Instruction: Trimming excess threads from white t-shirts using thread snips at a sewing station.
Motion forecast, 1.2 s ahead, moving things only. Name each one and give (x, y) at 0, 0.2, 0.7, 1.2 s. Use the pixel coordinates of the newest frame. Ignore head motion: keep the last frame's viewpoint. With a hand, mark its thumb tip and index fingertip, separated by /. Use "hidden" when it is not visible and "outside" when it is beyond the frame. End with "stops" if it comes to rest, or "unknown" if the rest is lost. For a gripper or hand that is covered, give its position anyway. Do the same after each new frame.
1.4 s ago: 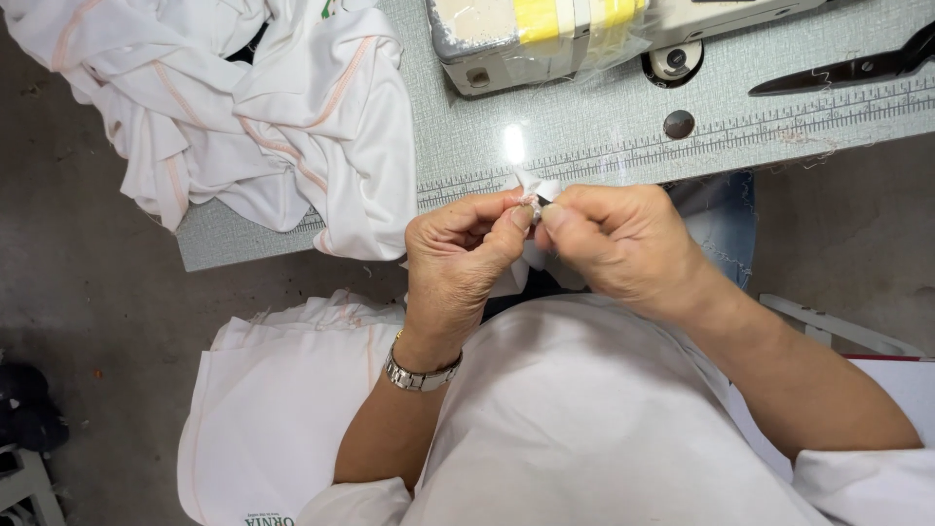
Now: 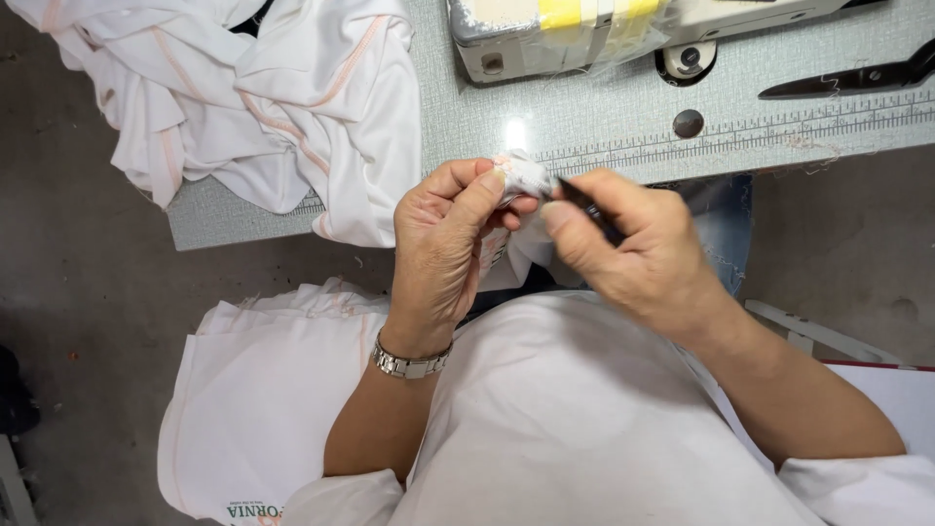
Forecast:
black thread snips: (587, 209) (568, 207) (558, 193) (568, 209)
left hand: (497, 178)/(503, 181) (500, 186)/(507, 184) (520, 192)/(530, 188) (520, 196)/(514, 218)
right hand: (555, 210)/(550, 207) (536, 219)/(548, 227) (540, 193)/(538, 226) (540, 214)/(536, 237)

